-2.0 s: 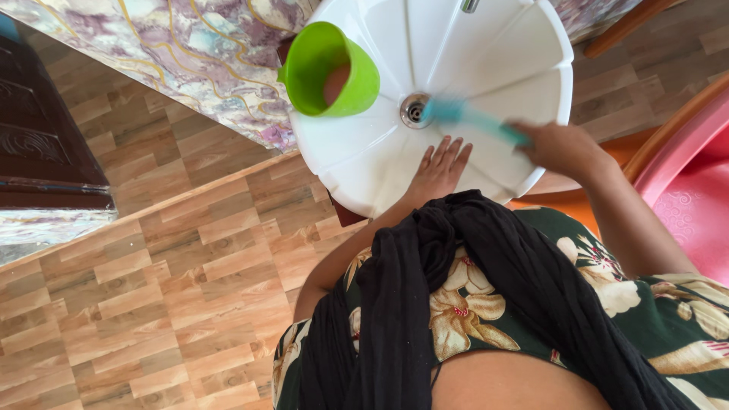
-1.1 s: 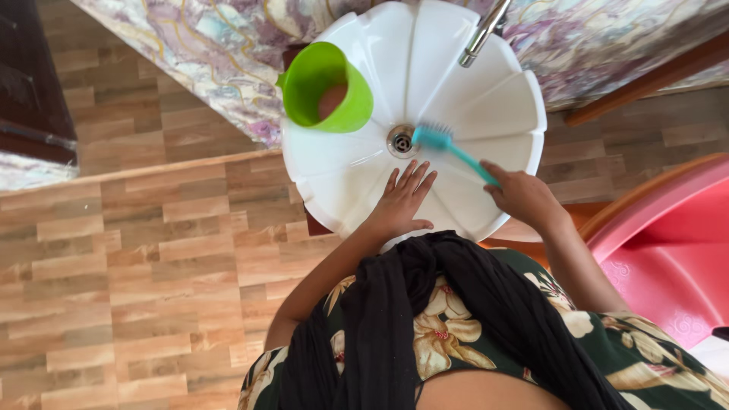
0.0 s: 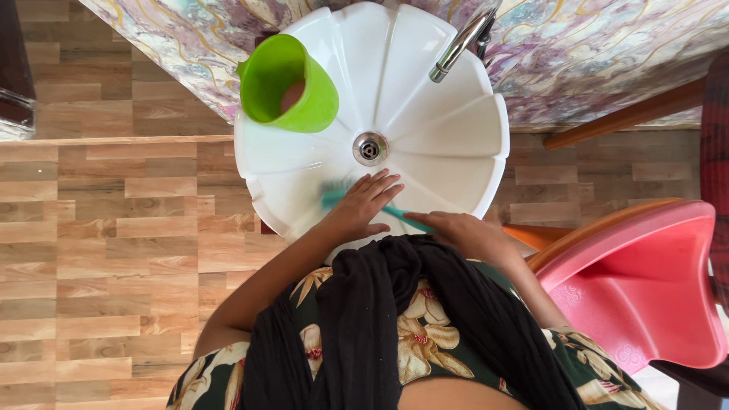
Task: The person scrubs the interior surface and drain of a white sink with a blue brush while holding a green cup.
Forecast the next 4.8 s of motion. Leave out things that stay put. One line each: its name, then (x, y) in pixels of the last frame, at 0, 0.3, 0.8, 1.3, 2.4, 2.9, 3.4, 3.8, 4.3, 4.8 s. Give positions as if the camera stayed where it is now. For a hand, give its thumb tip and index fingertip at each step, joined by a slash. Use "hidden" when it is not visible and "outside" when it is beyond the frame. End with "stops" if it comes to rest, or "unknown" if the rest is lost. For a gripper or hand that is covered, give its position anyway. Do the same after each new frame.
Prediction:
turquoise scrub brush: (385, 210) (442, 142) (418, 165) (404, 197) (404, 176) (429, 147) (427, 143) (419, 176) (425, 165) (410, 175)
right hand: (433, 235)/(411, 207) (455, 195)/(458, 167) (441, 206)/(440, 177) (426, 217)/(419, 189) (440, 205)/(432, 178) (459, 189)/(456, 163) (460, 177)/(465, 158) (459, 201)/(463, 185) (467, 185)/(462, 172) (448, 190)/(450, 175)

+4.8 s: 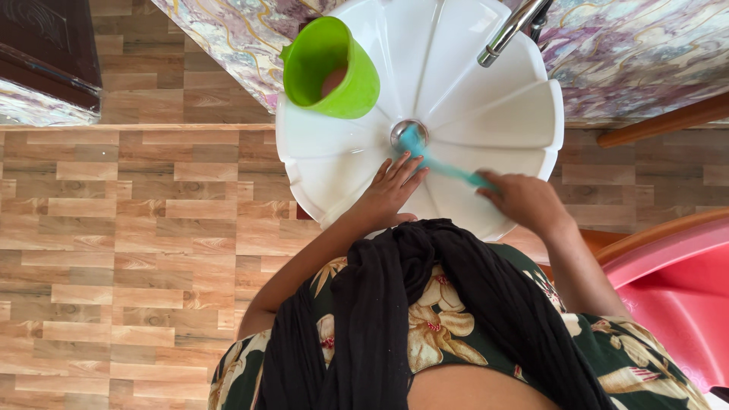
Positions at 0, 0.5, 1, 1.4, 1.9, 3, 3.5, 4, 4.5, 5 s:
turquoise scrub brush: (443, 169) (432, 171) (421, 193) (434, 167) (424, 189) (425, 187) (432, 171) (437, 170) (436, 163) (415, 147)
right hand: (482, 187)/(485, 171) (467, 189)/(465, 172) (454, 210)/(445, 187) (468, 198)/(465, 171) (455, 217)/(447, 190) (456, 219)/(446, 191) (463, 213)/(456, 185) (467, 210)/(459, 181) (465, 204)/(460, 175) (461, 183)/(463, 173)

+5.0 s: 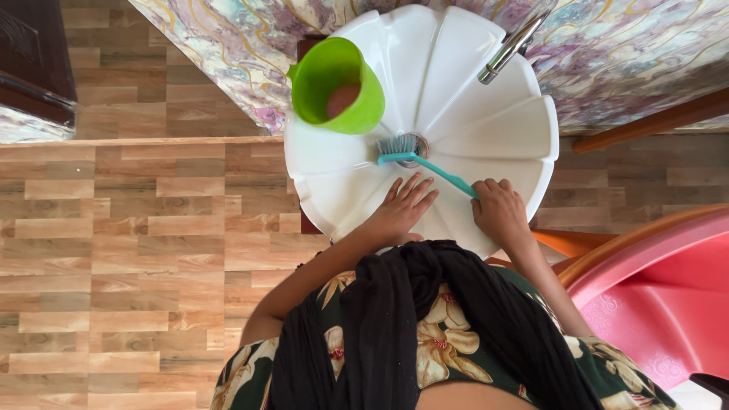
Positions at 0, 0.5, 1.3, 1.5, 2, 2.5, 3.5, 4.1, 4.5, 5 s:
turquoise scrub brush: (428, 165) (422, 212) (472, 171) (409, 228) (423, 204) (446, 171) (483, 153) (442, 185) (475, 154) (478, 150)
left hand: (421, 241)/(434, 192) (421, 238)/(433, 188) (420, 237)/(438, 188) (417, 237)/(433, 187) (416, 231)/(427, 181) (419, 231)/(428, 182) (418, 227)/(418, 176) (419, 230)/(420, 178) (417, 233)/(421, 182) (415, 226)/(417, 176)
right hand: (475, 199)/(477, 189) (446, 246)/(439, 212) (476, 218)/(487, 194) (436, 253)/(435, 225) (447, 233)/(448, 207) (466, 212)/(470, 186) (495, 200)/(500, 174) (469, 222)/(466, 195) (493, 201)/(500, 175) (491, 196)/(496, 170)

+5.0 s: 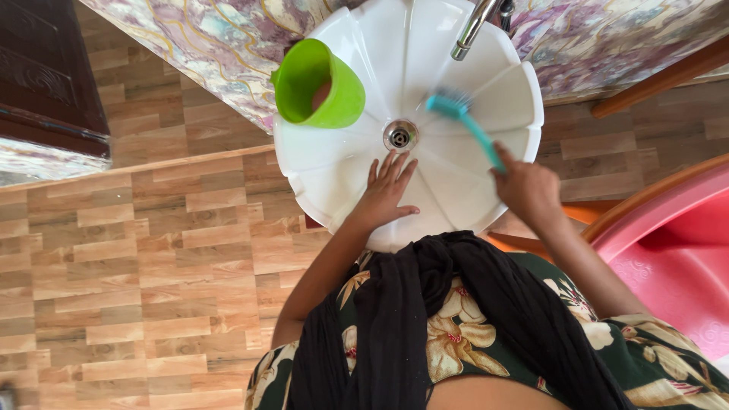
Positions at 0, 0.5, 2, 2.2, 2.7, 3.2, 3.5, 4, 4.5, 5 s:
turquoise scrub brush: (472, 126) (469, 130) (488, 119) (425, 181) (416, 195) (420, 191) (481, 125) (488, 123) (483, 118) (484, 112)
left hand: (418, 213)/(414, 161) (414, 210)/(411, 156) (426, 212)/(417, 160) (426, 210)/(417, 159) (426, 205)/(416, 159) (425, 201)/(416, 159) stops
right hand: (490, 172)/(493, 144) (485, 175)/(491, 145) (512, 159)/(521, 148) (473, 193)/(479, 181) (465, 200)/(467, 188) (465, 198)/(465, 185) (502, 157)/(511, 144) (509, 162)/(520, 147) (492, 161)/(508, 138) (498, 157)/(502, 135)

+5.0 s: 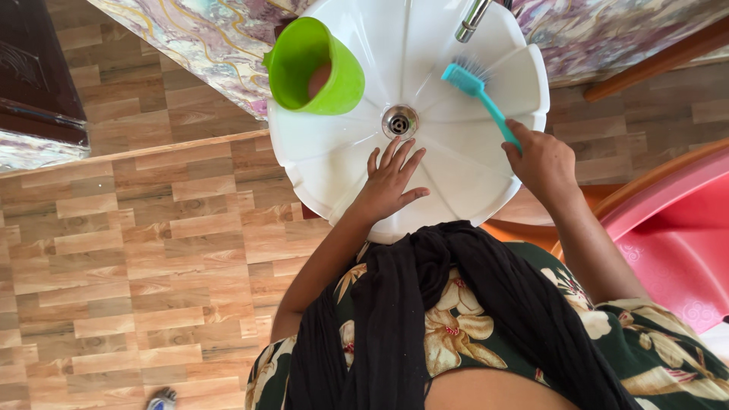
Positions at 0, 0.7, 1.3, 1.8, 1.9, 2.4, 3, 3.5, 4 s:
turquoise scrub brush: (487, 102) (426, 128) (446, 148) (446, 153) (445, 153) (430, 151) (422, 150) (419, 156) (415, 168)
left hand: (428, 192)/(421, 151) (420, 174)/(412, 134) (420, 174)/(408, 141) (422, 179)/(410, 145) stops
right hand: (502, 149)/(506, 125) (450, 159)/(449, 136) (455, 163)/(456, 148) (456, 169)/(457, 150) (455, 169)/(454, 149) (447, 173)/(447, 153) (448, 176)/(447, 156) (446, 183)/(444, 162) (448, 190)/(439, 171)

